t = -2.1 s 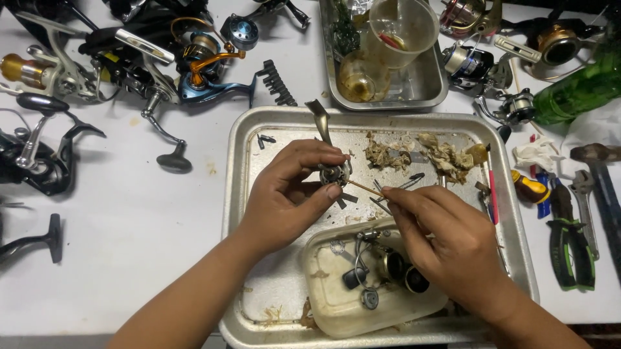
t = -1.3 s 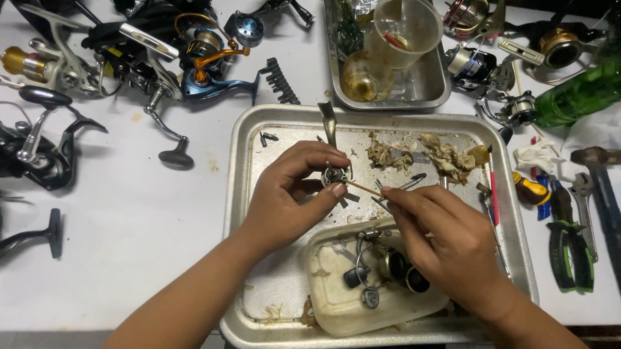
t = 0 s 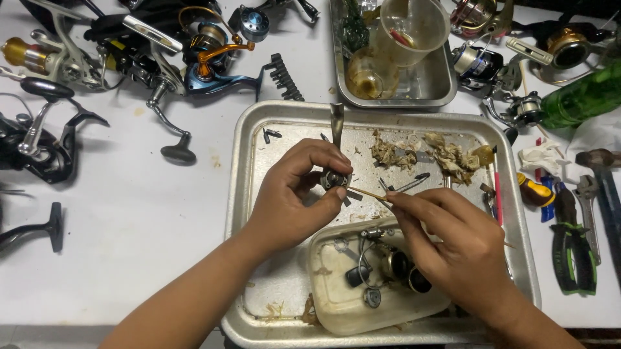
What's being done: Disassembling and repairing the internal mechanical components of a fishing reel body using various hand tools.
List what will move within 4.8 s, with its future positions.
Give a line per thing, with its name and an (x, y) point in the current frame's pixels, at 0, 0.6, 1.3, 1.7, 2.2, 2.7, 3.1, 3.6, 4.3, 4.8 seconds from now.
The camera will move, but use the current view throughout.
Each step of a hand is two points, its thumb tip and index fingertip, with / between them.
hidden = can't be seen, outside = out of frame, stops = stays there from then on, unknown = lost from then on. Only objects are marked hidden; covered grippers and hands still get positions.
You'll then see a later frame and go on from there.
metal fishing reel body: (334, 176) (334, 177) (331, 178) (332, 179) (332, 180) (333, 179) (334, 179) (336, 168) (336, 162) (340, 162)
thin wooden stick: (378, 197) (378, 198) (382, 197) (381, 198) (381, 200) (381, 200) (387, 195) (401, 191) (422, 177) (483, 200)
left hand: (343, 190)/(346, 174) (342, 191)/(346, 173) (337, 193)/(343, 176) (339, 196)/(347, 178) (340, 195)/(348, 178) (343, 196)/(348, 178) (342, 197)/(350, 177) (338, 176)/(347, 157) (332, 174)/(346, 148) (343, 183)/(350, 141)
right hand: (396, 210)/(391, 196) (397, 209)/(393, 197) (401, 204)/(399, 195) (399, 206)/(396, 198) (400, 207)/(394, 197) (401, 208)/(394, 198) (406, 203)/(400, 195) (420, 199)/(417, 192) (436, 185)/(433, 178) outside

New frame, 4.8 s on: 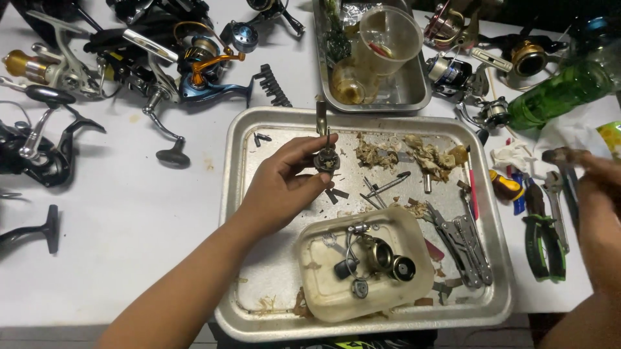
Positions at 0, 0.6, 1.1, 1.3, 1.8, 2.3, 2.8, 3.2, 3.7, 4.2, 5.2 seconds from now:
metal fishing reel body: (326, 158) (327, 161) (332, 168) (336, 172) (370, 169) (354, 174) (354, 170) (361, 180) (362, 187) (355, 172) (413, 126)
thin wooden stick: (457, 190) (509, 210) (535, 222) stops
left hand: (329, 177)/(335, 139) (325, 178)/(330, 136) (322, 180)/(334, 136) (320, 183)/(335, 134) (329, 173)/(333, 143) (337, 189)/(339, 171) (332, 181)/(338, 170) (337, 187)/(344, 179) (342, 193)/(345, 188) (336, 180)/(336, 174) (314, 150)/(320, 125)
right hand: (578, 182)/(576, 169) (520, 203)/(513, 189) (372, 144)/(363, 117) (369, 155)/(353, 138) (418, 158)/(409, 153) (399, 173)/(397, 165) (398, 179)/(402, 172) (403, 175)/(405, 171) (406, 178)/(408, 174) (398, 187)/(406, 181) (435, 168)/(445, 162)

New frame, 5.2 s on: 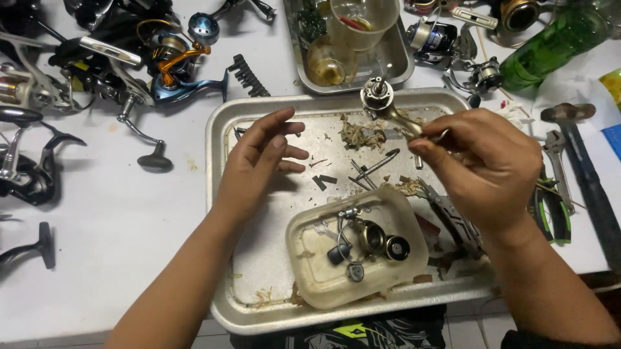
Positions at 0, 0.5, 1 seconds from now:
metal fishing reel body: (382, 102) (290, 146) (293, 152)
left hand: (285, 139)/(291, 112) (282, 160)/(286, 108) (278, 158)/(293, 113)
right hand: (409, 144)/(420, 136) (294, 210)/(282, 204) (264, 223)/(256, 205)

